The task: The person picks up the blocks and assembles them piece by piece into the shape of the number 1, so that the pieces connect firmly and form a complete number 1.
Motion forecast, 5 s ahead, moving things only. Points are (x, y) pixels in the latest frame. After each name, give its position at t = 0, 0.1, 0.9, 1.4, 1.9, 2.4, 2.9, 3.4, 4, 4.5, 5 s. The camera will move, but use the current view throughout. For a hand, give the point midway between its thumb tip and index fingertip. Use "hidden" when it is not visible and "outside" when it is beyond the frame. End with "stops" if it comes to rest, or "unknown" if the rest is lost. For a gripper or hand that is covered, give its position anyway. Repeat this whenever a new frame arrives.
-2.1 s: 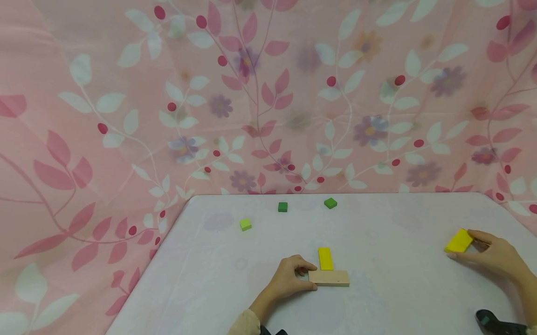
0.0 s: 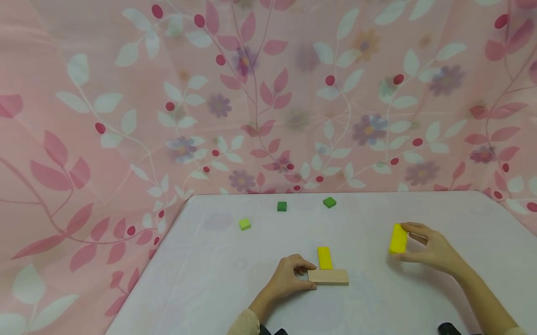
yellow rectangular block: (399, 239) (396, 239) (380, 238) (370, 238) (362, 238) (352, 238) (344, 238) (338, 237) (333, 233) (331, 231) (330, 230)
right hand: (399, 240) (396, 240) (380, 240) (370, 241) (360, 241) (351, 240) (342, 240) (336, 240) (331, 236) (328, 232) (326, 230)

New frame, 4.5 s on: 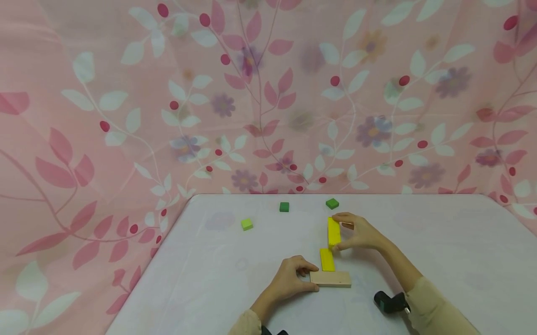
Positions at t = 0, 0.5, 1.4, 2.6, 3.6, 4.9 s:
yellow rectangular block: (334, 233) (332, 231) (328, 230) (325, 231) stops
right hand: (331, 234) (329, 232) (325, 231) (323, 232) (321, 232) (317, 233)

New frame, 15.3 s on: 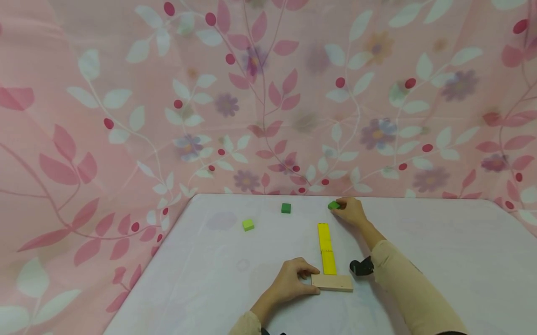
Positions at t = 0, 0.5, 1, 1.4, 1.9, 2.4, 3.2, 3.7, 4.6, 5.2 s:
green cube: (334, 206) (331, 207) (326, 214) (325, 218) stops
left hand: (319, 284) (319, 285) (319, 284) (319, 284) (319, 284) (319, 284) (320, 284) (319, 278) (262, 241) (242, 221)
right hand: (334, 206) (331, 208) (326, 214) (326, 218) stops

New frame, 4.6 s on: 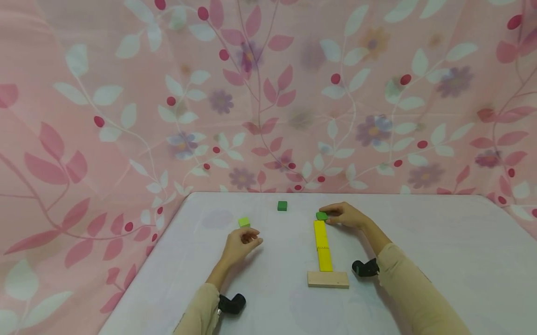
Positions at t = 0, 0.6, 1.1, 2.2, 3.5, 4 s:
lime green cube: (244, 222) (244, 222) (245, 222) (247, 222) (271, 216) (284, 216)
left hand: (258, 239) (238, 220) (243, 222) (246, 224) (269, 219) (281, 218)

